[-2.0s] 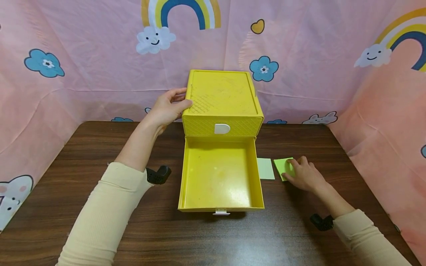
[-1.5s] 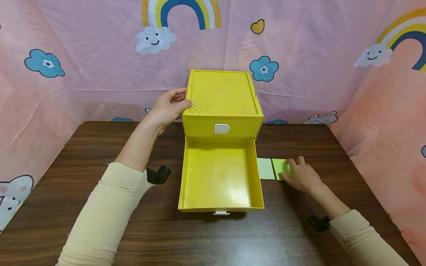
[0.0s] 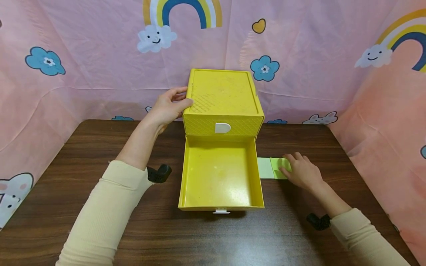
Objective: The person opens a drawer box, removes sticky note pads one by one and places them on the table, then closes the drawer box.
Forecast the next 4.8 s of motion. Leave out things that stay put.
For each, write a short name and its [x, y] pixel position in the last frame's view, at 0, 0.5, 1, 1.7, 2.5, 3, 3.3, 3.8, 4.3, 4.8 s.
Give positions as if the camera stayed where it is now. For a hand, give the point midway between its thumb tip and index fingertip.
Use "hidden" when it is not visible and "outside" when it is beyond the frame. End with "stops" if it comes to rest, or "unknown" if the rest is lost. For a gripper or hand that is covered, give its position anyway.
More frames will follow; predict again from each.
right hand: [276, 162] [271, 159] [269, 156] [260, 158] [236, 179] [224, 194] [217, 202] [212, 216] [210, 226] [213, 219]

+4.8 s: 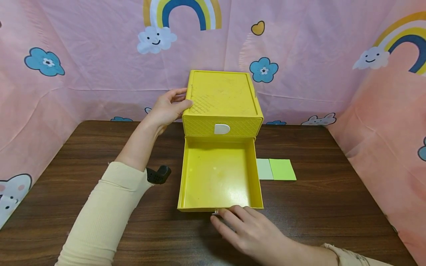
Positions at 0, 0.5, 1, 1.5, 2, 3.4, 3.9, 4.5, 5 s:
yellow plastic drawer with white handle: [220, 176] [221, 175] [221, 175] [221, 175] [221, 175] [221, 168] [222, 165] [222, 160] [221, 156]
right hand: [212, 220] [213, 217] [212, 215] [214, 214] [213, 213] [214, 196] [215, 188] [217, 177] [216, 169]

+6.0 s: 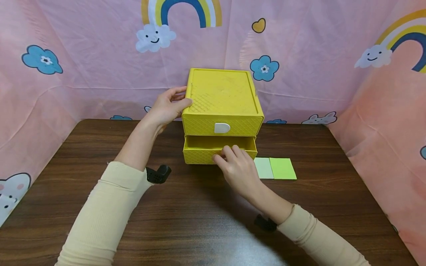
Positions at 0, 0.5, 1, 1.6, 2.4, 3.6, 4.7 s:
right hand: [213, 156] [210, 150] [209, 146] [209, 143] [209, 142] [211, 147] [214, 158]

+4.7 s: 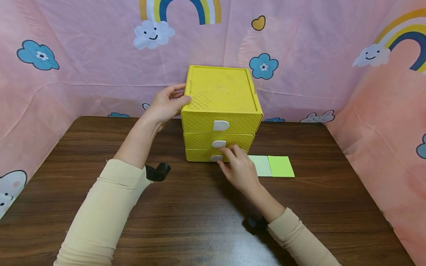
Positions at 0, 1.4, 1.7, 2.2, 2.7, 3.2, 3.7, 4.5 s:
yellow plastic drawer with white handle: [216, 156] [216, 157] [216, 158] [216, 159] [216, 160] [216, 162] [216, 164] [217, 168]
right hand: [213, 156] [210, 160] [210, 161] [211, 162] [211, 162] [212, 166] [210, 172] [211, 182]

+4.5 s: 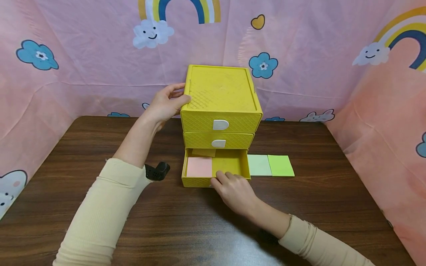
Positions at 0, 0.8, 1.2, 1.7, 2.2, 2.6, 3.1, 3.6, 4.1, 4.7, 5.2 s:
yellow plastic drawer with white handle: [216, 168] [216, 172] [216, 176] [216, 179] [215, 182] stops
right hand: [210, 182] [211, 192] [212, 199] [212, 206] [212, 212] [211, 216] [211, 218] [212, 218] [212, 219] [207, 219] [204, 214]

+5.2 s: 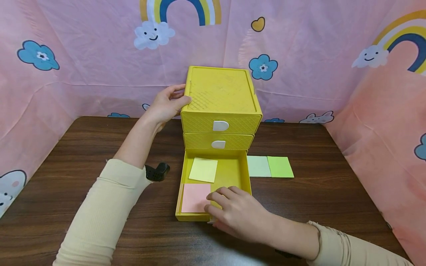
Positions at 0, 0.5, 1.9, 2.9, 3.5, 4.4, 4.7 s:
right hand: [204, 215] [201, 202] [195, 173] stops

